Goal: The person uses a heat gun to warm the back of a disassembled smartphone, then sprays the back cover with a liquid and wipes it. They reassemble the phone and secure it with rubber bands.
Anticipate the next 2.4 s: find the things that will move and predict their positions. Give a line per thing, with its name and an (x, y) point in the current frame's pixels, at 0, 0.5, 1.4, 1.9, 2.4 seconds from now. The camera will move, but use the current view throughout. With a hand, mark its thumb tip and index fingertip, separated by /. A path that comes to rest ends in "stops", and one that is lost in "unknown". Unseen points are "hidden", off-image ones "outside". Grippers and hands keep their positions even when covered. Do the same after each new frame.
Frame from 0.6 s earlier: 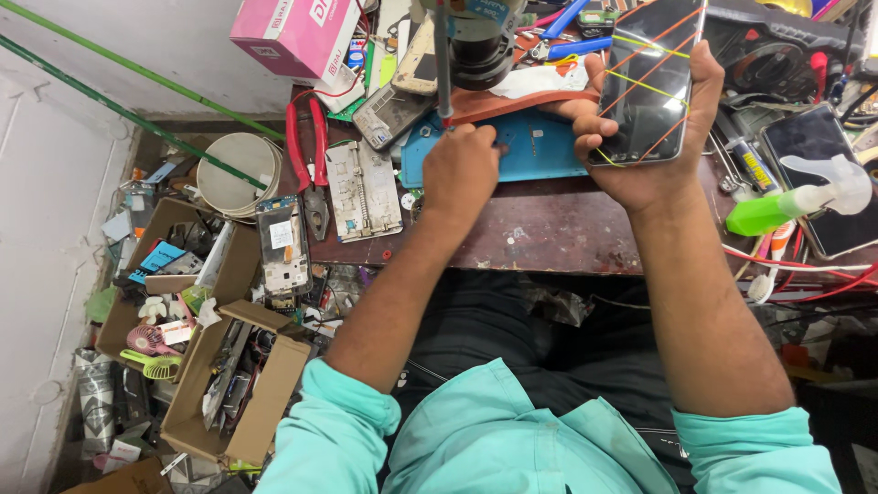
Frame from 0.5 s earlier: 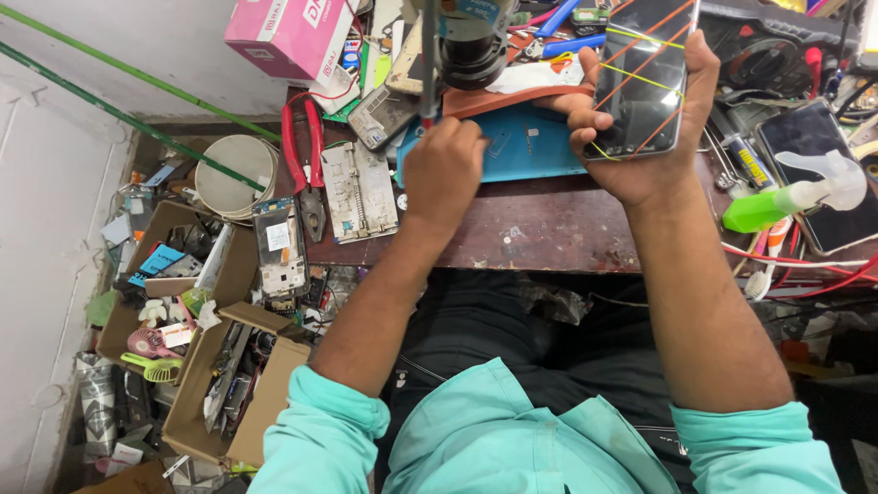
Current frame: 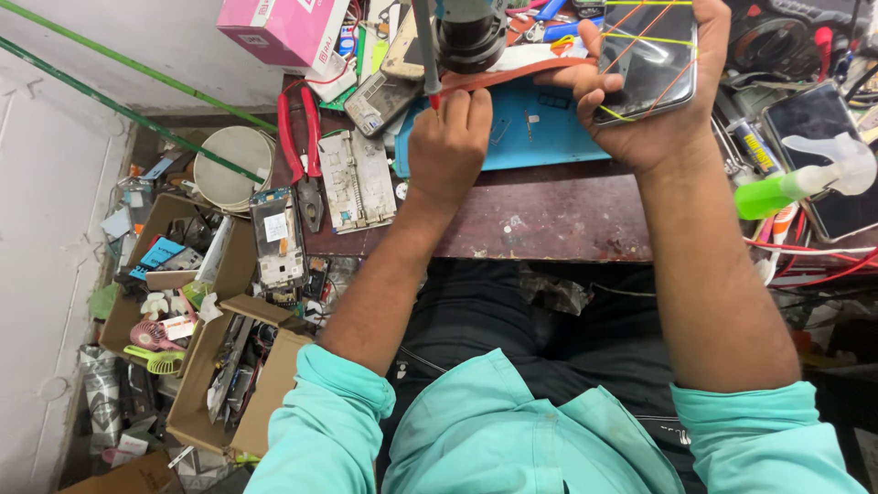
smartphone wrapped in rubber bands: (646, 49) (643, 52) (631, 78) (612, 97) (619, 231)
orange rubber mat: (521, 66) (527, 56) (533, 88) stops
small SIM card tray: (501, 130) hidden hidden (539, 184) (533, 216)
left hand: (471, 101)/(476, 91) (507, 77)/(500, 82) (504, 146)/(501, 147) (532, 200)/(520, 198) (525, 228)/(519, 230)
right hand: outside/(599, 36) (709, 7)/(576, 43) (682, 25)/(578, 71) (632, 52)/(566, 114) (641, 201)/(604, 191)

